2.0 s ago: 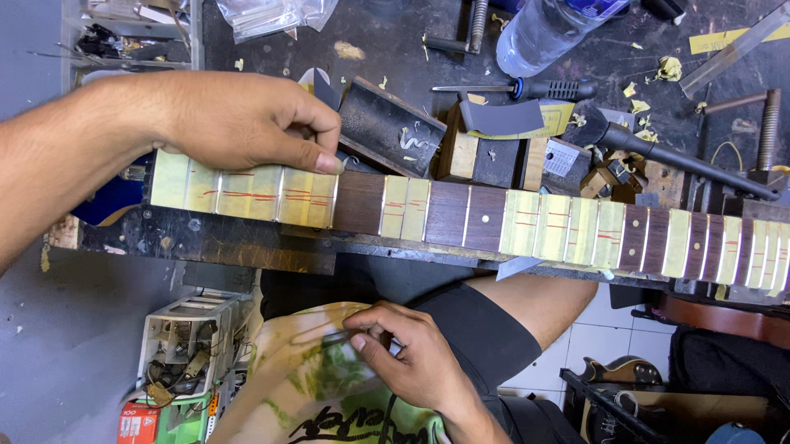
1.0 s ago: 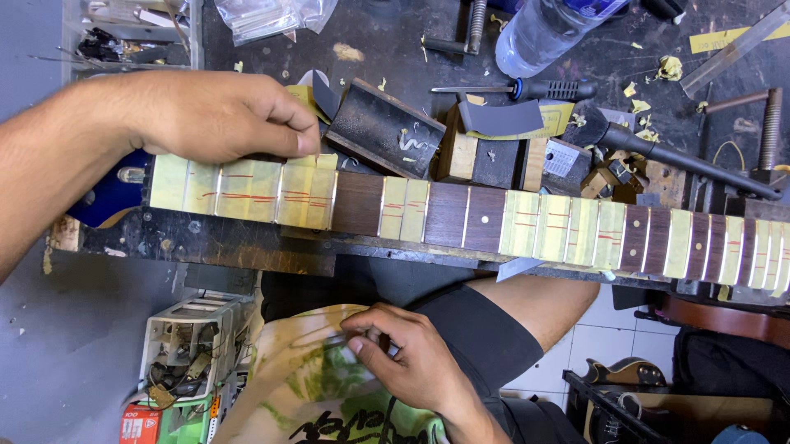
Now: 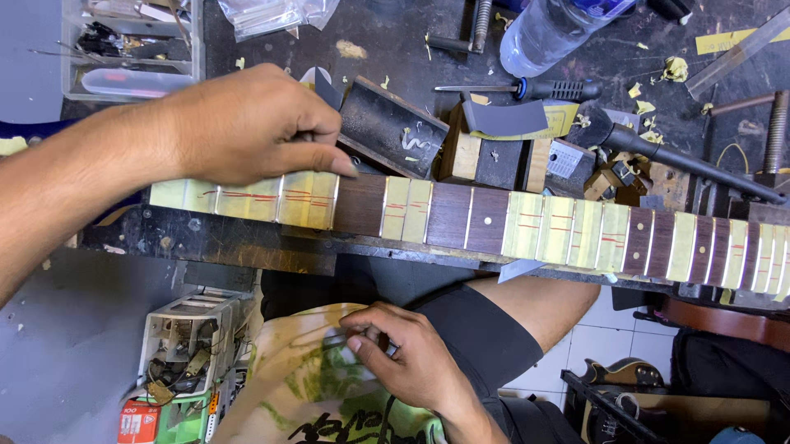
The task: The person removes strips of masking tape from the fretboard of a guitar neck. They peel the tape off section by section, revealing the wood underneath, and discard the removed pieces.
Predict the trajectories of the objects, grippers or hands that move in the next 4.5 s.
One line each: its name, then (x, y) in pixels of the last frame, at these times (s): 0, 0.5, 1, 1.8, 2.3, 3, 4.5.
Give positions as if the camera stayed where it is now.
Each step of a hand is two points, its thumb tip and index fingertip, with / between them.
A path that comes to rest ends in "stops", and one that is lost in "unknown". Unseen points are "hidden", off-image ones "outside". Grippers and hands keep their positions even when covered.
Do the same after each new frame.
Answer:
yellow masking tape strip with red marks: (322, 201) (323, 197) (322, 199) (323, 201) (323, 204) (311, 261) (451, 357)
yellow masking tape strip with red marks: (296, 199) (297, 197) (297, 204) (297, 204) (297, 208) (286, 251) (434, 364)
left hand: (352, 170)/(291, 162) (320, 164)/(291, 165) (318, 180)/(301, 160) (326, 167)/(321, 151) (326, 177)/(323, 174) (310, 308)/(296, 296) (424, 288)/(418, 223)
right hand: (352, 336)/(342, 329) (349, 341)/(340, 330) (346, 343)/(337, 334) (348, 341)/(339, 333) (348, 341)/(340, 332) (353, 334)/(336, 326) (451, 334)/(434, 330)

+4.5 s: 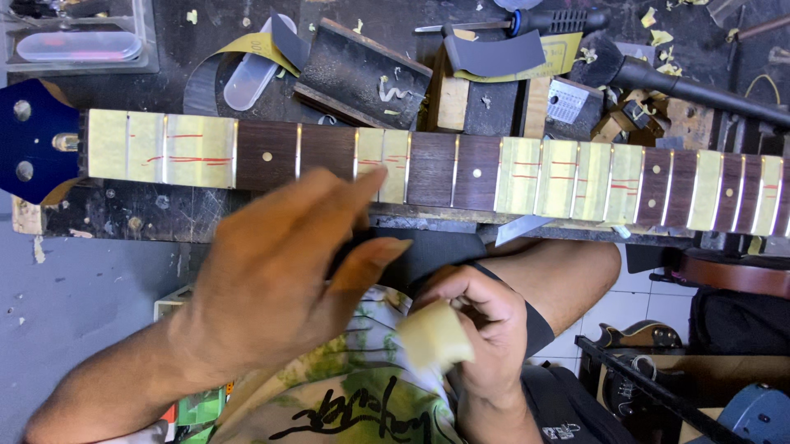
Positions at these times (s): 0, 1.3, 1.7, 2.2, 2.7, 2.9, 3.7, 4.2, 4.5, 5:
yellow masking tape strip with red marks: (442, 333) (408, 291) (397, 249) (379, 212) (491, 296) (519, 327) (608, 269) (656, 237) (658, 201) (648, 193)
yellow masking tape strip with red marks: (422, 342) (426, 312) (441, 314) (549, 210) (543, 230) stops
left hand: (398, 258)/(388, 185) (380, 277)/(374, 280) (376, 210)/(371, 220) (306, 187)/(314, 195) (479, 376)/(458, 338) (523, 383)/(505, 357) (617, 331)/(608, 266) (698, 216)/(698, 211) (695, 163)/(701, 149) (680, 151)/(685, 135)
right hand: (438, 309)/(423, 305) (426, 327)/(435, 268) (450, 323)/(458, 264) (552, 208)/(612, 185) (599, 276)/(601, 265) (570, 374)/(515, 316) (544, 337)/(550, 347) (616, 260)/(618, 262) (641, 233)/(614, 255) (639, 226)/(615, 251)

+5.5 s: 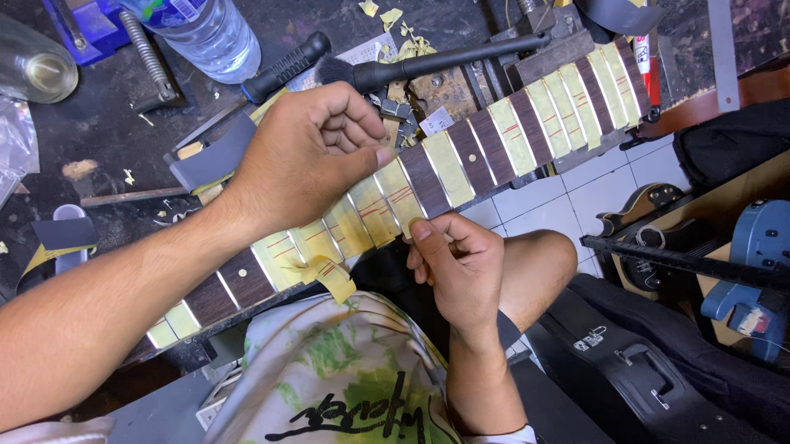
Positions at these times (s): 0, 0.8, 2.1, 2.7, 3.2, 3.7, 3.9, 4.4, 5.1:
small metal cutter blade: hidden hidden hidden hidden hidden hidden hidden (373, 257) (430, 211)
left hand: (393, 149)/(381, 141) (396, 149)/(380, 138) (399, 150)/(379, 134) (399, 177)/(399, 187) (420, 221)/(413, 186) (396, 185)/(404, 162) (392, 170)/(399, 154) (393, 156)/(401, 148) (391, 146)/(382, 176)
right hand: (418, 221)/(412, 252) (419, 227)/(413, 249) (424, 227)/(416, 244) (450, 248)/(440, 271) (447, 230)/(440, 250) (393, 263)/(391, 255) (378, 276)/(354, 268) (369, 275)/(366, 277) (430, 235)/(439, 219)

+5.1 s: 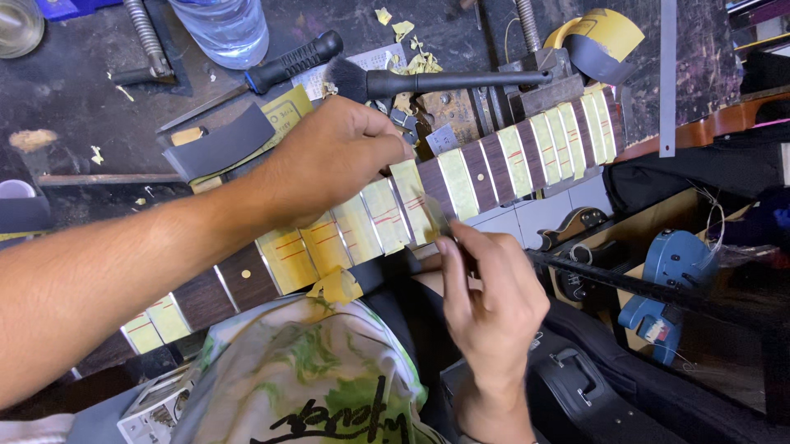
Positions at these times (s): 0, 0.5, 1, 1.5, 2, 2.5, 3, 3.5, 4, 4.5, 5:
yellow masking tape strip with red marks: (413, 201) (405, 190) (403, 185) (408, 201) (424, 216) stops
small metal cutter blade: (437, 218) (417, 185) (413, 180) (426, 224) (443, 270) (444, 283) (445, 296) (433, 284) (400, 262) (395, 263) (390, 264)
thin sliver of masking tape: hidden hidden hidden hidden (409, 155) (420, 152) (432, 150) (444, 147) (444, 129) (468, 143) (451, 134)
left hand: (407, 152)/(396, 181) (402, 143)/(388, 178) (403, 145)/(380, 178) (404, 147)/(374, 181) (417, 160)/(424, 160) (445, 200)/(413, 226) (330, 39)/(366, 35) (403, 194)/(430, 150) (440, 229)/(427, 139) (419, 241)/(453, 132) (442, 148)/(390, 153)
right hand: (442, 242)/(453, 228) (421, 216)/(426, 195) (420, 217)/(416, 193) (435, 259)/(428, 241) (452, 296)/(445, 277) (451, 309)/(449, 291) (450, 314)/(446, 297) (443, 305)/(439, 289) (393, 267)/(390, 248) (397, 273)/(395, 256) (360, 300)/(358, 280)

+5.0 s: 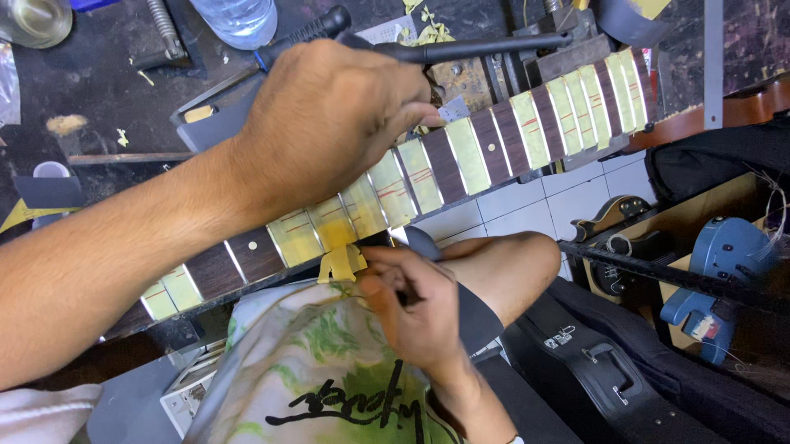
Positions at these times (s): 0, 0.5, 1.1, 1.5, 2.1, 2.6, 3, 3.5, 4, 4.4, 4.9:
yellow masking tape strip with red marks: (342, 263) (347, 294) (352, 302) (351, 307) (350, 310) (375, 317) (456, 262) (464, 228) (504, 231) (513, 237) (484, 260)
thin sliver of masking tape: (456, 99) (434, 88) (428, 97) (415, 80) hidden hidden hidden hidden hidden hidden hidden
left hand: (446, 114)/(391, 120) (417, 102)/(413, 93) (429, 111)/(393, 92) (392, 68)/(381, 82) (422, 72)/(376, 77) (408, 72)/(344, 80) (487, 316)/(465, 228) (452, 210)/(452, 208) (464, 236)/(464, 223) (462, 260)/(463, 262) (493, 269)/(477, 229)
right hand: (368, 277)/(367, 257) (363, 275)/(358, 292) (363, 282)/(360, 294) (362, 285)/(359, 297) (362, 287)/(357, 298) (389, 296)/(383, 302) (455, 260)/(459, 260) (467, 248)/(460, 257) (514, 242)/(514, 243) (522, 240)/(540, 239) (473, 244)/(497, 228)

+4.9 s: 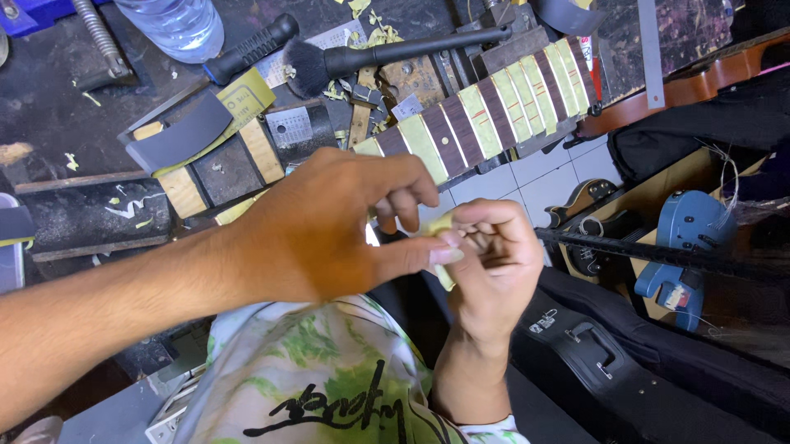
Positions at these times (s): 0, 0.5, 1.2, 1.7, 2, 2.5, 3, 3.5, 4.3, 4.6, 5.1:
yellow masking tape strip with red marks: (442, 247) (422, 189) (409, 227) (380, 241) (386, 196) (378, 178) (377, 177) (377, 177) (376, 180) stops
left hand: (453, 254)/(438, 219) (416, 157)/(398, 177) (392, 224)/(383, 235) (363, 211)/(347, 239) (368, 165)/(362, 182) (365, 145)/(340, 155) (360, 140)/(335, 151) (360, 134)/(331, 150) (356, 136)/(329, 153) (357, 135)/(321, 157) (382, 172)/(309, 157)
right hand: (437, 234)/(458, 217) (441, 215)/(413, 220) (409, 236)/(394, 246) (372, 261)/(362, 265) (399, 219)/(380, 235) (389, 209)/(371, 230) (394, 211)/(390, 251) (395, 213)/(375, 234) (395, 216)/(374, 239) (393, 214)/(372, 240) (448, 223)/(432, 239)

